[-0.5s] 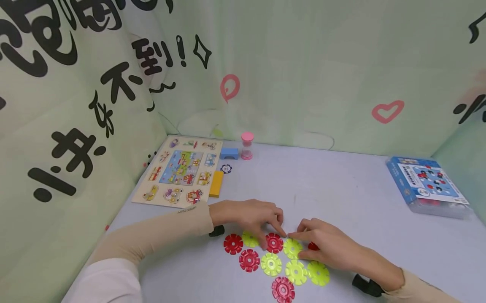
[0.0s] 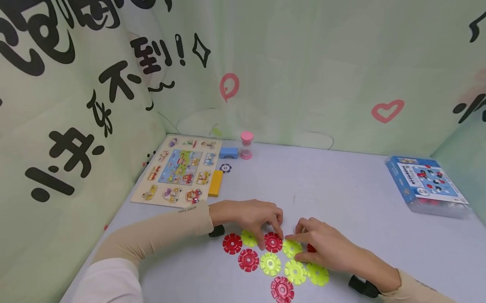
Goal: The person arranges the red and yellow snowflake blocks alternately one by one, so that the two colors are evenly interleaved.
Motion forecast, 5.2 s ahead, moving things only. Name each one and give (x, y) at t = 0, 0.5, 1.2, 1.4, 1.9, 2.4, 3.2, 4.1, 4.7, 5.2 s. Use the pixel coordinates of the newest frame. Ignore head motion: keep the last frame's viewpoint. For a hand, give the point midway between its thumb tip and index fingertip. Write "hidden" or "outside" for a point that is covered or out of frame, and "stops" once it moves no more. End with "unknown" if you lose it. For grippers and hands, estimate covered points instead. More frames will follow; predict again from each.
red snowflake block: (273, 242) (272, 240) (271, 235) (262, 215) (236, 180) stops
yellow snowflake block: (292, 247) (292, 247) (292, 247) (292, 247) (292, 247) (293, 247) (296, 245) (294, 245) (291, 233) (255, 186)
left hand: (280, 244) (280, 242) (278, 235) (269, 215) (245, 181) stops
right hand: (294, 249) (294, 249) (295, 249) (294, 249) (294, 248) (296, 247) (297, 246) (295, 247) (291, 235) (258, 187)

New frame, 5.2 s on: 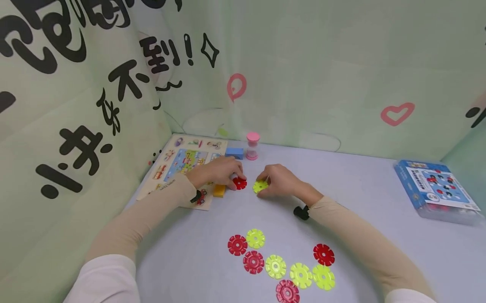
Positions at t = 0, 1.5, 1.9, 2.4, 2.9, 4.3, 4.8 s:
red snowflake block: (323, 254) (322, 255) (326, 258) (332, 261) (334, 255) (270, 188) (271, 188)
left hand: (249, 183) (263, 187) (263, 187) (264, 188) (264, 188) (264, 188) (278, 190)
right hand: (264, 189) (315, 250) (324, 259) (330, 263) (331, 256) (275, 191) (270, 241)

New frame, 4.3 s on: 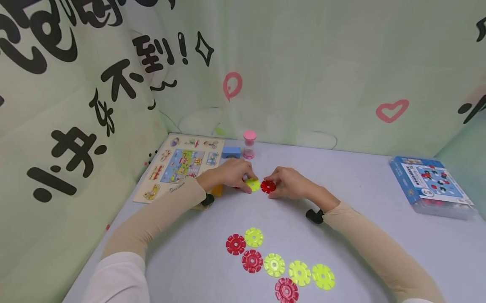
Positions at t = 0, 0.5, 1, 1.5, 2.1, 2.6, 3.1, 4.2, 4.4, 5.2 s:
yellow snowflake block: (254, 237) (254, 237) (254, 237) (258, 240) (291, 202) (286, 188) stops
red snowflake block: (235, 244) (235, 244) (235, 244) (235, 244) (235, 244) (235, 244) (235, 244) (236, 246) (236, 246) (262, 234)
left hand: (262, 186) (276, 188) (278, 188) (277, 188) (278, 188) (278, 188) (279, 188) (295, 191) stops
right hand: (273, 189) (269, 239) (257, 239) (261, 242) (292, 204) (288, 189) (291, 190) (241, 247) (240, 248) (268, 234)

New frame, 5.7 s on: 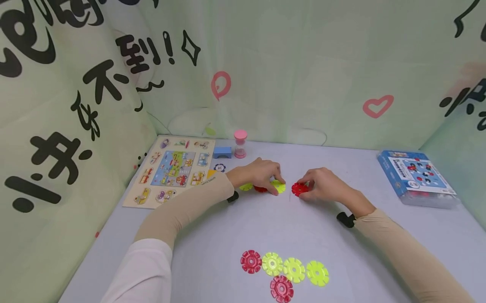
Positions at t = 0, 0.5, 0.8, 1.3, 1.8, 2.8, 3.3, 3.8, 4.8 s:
yellow snowflake block: (273, 263) (273, 263) (273, 263) (273, 263) (272, 264) (291, 229) (310, 189) stops
left hand: (287, 189) (287, 189) (287, 188) (302, 189) (302, 190) (302, 190) (302, 190) (303, 189) (317, 192)
right hand: (304, 190) (299, 189) (300, 190) (281, 255) (275, 263) (293, 230) (313, 192) (309, 195) (252, 262)

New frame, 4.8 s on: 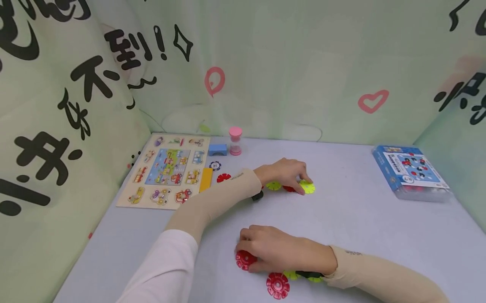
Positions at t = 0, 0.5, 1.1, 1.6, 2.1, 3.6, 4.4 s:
red snowflake block: (246, 258) (253, 258) (331, 193) (323, 188) stops
yellow snowflake block: (292, 274) (292, 274) (292, 274) (292, 274) (292, 274) (295, 271) (341, 190)
left hand: (313, 188) (314, 188) (314, 189) (314, 188) (318, 188) (333, 192) (333, 192)
right hand: (249, 260) (259, 258) (329, 196) (324, 188) (323, 205) (294, 272) (342, 191)

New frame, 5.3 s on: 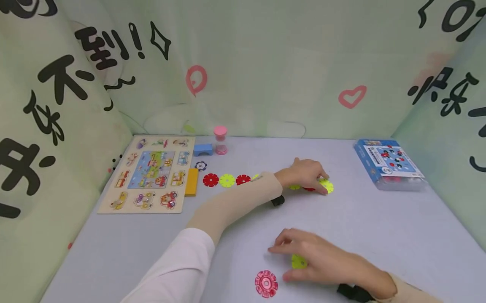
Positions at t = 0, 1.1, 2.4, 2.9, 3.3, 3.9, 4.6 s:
red snowflake block: (266, 284) (270, 294) (342, 185) stops
yellow snowflake block: (300, 263) (300, 263) (300, 263) (300, 263) (300, 263) (302, 266) (306, 277)
left hand: (332, 186) (332, 188) (331, 188) (332, 188) (345, 188) (348, 188) (349, 190)
right hand: (283, 259) (268, 298) (343, 186) (343, 188) (309, 247) (304, 269) (308, 278)

